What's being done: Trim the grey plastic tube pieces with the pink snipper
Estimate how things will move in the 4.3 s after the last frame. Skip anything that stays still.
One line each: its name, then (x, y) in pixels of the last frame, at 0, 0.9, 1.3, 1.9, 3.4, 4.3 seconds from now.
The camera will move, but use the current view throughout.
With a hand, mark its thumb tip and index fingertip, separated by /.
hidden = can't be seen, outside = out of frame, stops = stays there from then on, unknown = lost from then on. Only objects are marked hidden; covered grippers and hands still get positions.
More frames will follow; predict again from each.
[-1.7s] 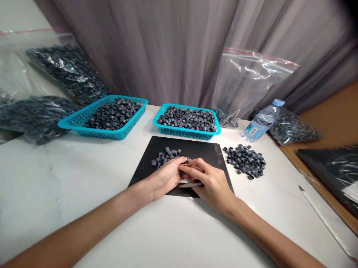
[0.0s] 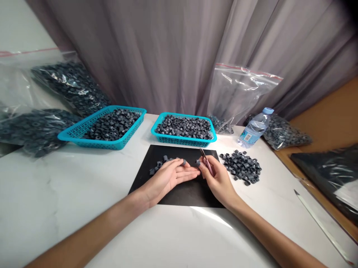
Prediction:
pink snipper: (207, 162) (245, 57) (241, 70) (240, 76) (229, 168) (228, 170)
grey plastic tube piece: (199, 163) (241, 65) hidden hidden hidden hidden
grey plastic tube piece: (186, 164) (202, 195) (202, 195) hidden (206, 173) (205, 172)
left hand: (184, 160)/(189, 167) (205, 192)/(201, 199) (207, 195)/(199, 200) (208, 196)/(200, 202) (206, 179)/(202, 170) (204, 176)/(204, 171)
right hand: (199, 164)/(199, 166) (242, 66)/(241, 67) (237, 79)/(239, 79) (235, 81)/(235, 80) (209, 177)/(210, 179) (229, 170)/(215, 168)

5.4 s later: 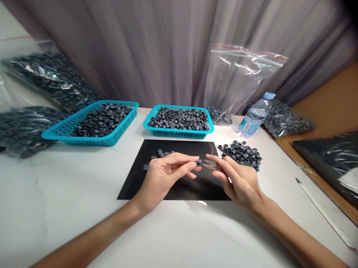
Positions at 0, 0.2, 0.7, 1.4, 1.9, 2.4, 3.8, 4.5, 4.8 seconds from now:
grey plastic tube piece: (199, 162) (199, 162) (200, 165) (200, 167) (201, 168) (202, 170) (203, 170) (205, 172) (203, 169)
left hand: (196, 164)/(200, 160) (196, 165)/(201, 160) (198, 166)/(202, 164) (199, 166)/(204, 166) (200, 166)/(204, 167) (200, 167)/(203, 169) (202, 169)/(207, 168) (203, 171)/(207, 170) (201, 168)/(205, 167)
right hand: (216, 173)/(208, 157) (217, 172)/(210, 159) (214, 174)/(207, 156) (213, 174)/(212, 155) (213, 174)/(211, 156) (214, 175)/(211, 157) (217, 175)/(214, 157) stops

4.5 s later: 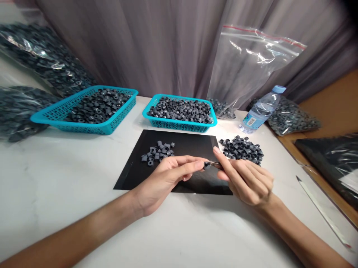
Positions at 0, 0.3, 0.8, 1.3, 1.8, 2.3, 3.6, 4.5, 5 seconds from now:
pink snipper: (218, 165) (215, 164) (216, 165) (215, 164) (218, 164) (216, 163) (224, 164) (229, 155) (264, 140)
grey plastic tube piece: (206, 165) (204, 162) (205, 164) (204, 164) (203, 162) (203, 163) (207, 166) (213, 153) (247, 143)
left hand: (204, 163)/(209, 163) (202, 160)/(207, 159) (203, 163)/(207, 161) (203, 161)/(207, 162) (202, 160)/(206, 157) (203, 160)/(208, 160) (205, 166)/(209, 164) (193, 156)/(193, 152) (167, 138)/(168, 140)
right hand: (220, 170)/(220, 151) (219, 171)/(219, 150) (218, 171)/(217, 151) (216, 170)/(215, 151) (219, 170)/(219, 150) (218, 169)/(218, 149) (226, 170)/(226, 149) (215, 153)/(215, 158) (251, 140)/(257, 146)

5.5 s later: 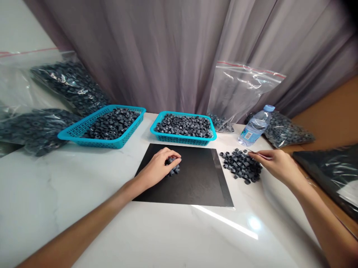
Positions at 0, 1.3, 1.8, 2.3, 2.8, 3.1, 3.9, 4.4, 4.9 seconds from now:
pink snipper: (262, 156) (189, 156) (201, 168) (205, 166) (208, 158) (206, 162) (207, 161) stops
grey plastic tube piece: hidden hidden hidden (188, 162) (192, 167) (192, 169) (193, 167) (193, 168) (197, 165)
left hand: (181, 159)/(182, 159) (171, 155)/(170, 158) (176, 153)/(174, 153) (190, 167)/(192, 162) (194, 170)/(193, 167) (196, 174)/(194, 169) (195, 172)/(195, 168) (195, 172)/(195, 168) (198, 168)/(197, 171)
right hand: (249, 154)/(254, 158) (185, 158)/(185, 162) (196, 169)/(200, 173) (197, 168)/(197, 167) (197, 164)/(196, 166) (196, 168)/(202, 173) (200, 163)/(201, 171) (198, 172)/(199, 170) (200, 165)/(201, 168)

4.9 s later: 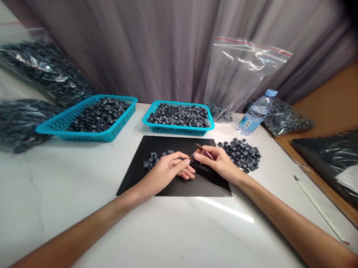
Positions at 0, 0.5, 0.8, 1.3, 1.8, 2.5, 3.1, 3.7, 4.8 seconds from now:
pink snipper: (205, 152) (206, 154) (205, 156) (203, 162) (206, 154) (196, 155) (192, 153) (196, 158) (196, 158)
grey plastic tube piece: (192, 157) (191, 157) (190, 160) (188, 165) (186, 166) (182, 174) hidden hidden hidden
grey plastic tube piece: (185, 162) (187, 165) (187, 166) hidden hidden (178, 178) hidden hidden hidden
left hand: (193, 160)/(193, 164) (185, 153)/(189, 162) (185, 155)/(190, 162) (185, 156)/(192, 162) (185, 156)/(190, 165) (185, 157)/(189, 172) (174, 143)/(198, 158) (172, 145)/(172, 146) (152, 159)/(153, 159)
right hand: (196, 157)/(196, 160) (195, 157)/(195, 160) (194, 160)/(189, 156) (191, 167)/(184, 160) (196, 155)/(191, 152) (197, 157)/(191, 149) (185, 175)/(174, 170) (228, 78)/(223, 75) unknown

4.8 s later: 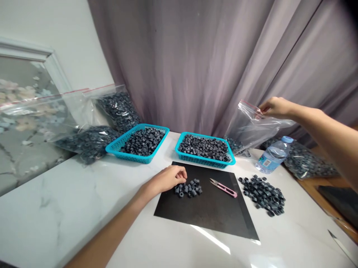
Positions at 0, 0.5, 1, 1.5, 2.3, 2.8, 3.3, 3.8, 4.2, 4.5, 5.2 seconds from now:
grey plastic tube piece: hidden hidden hidden hidden (202, 176) (204, 175) (207, 174) stops
left hand: (186, 181)/(186, 181) (186, 180)/(185, 182) (189, 174)/(186, 178) (198, 170)/(197, 172) (202, 178)/(205, 173) (205, 174)/(206, 172) (206, 176)/(207, 172) (208, 178)/(210, 175) (207, 177)/(208, 173) (206, 177)/(208, 174) (205, 174)/(208, 172)

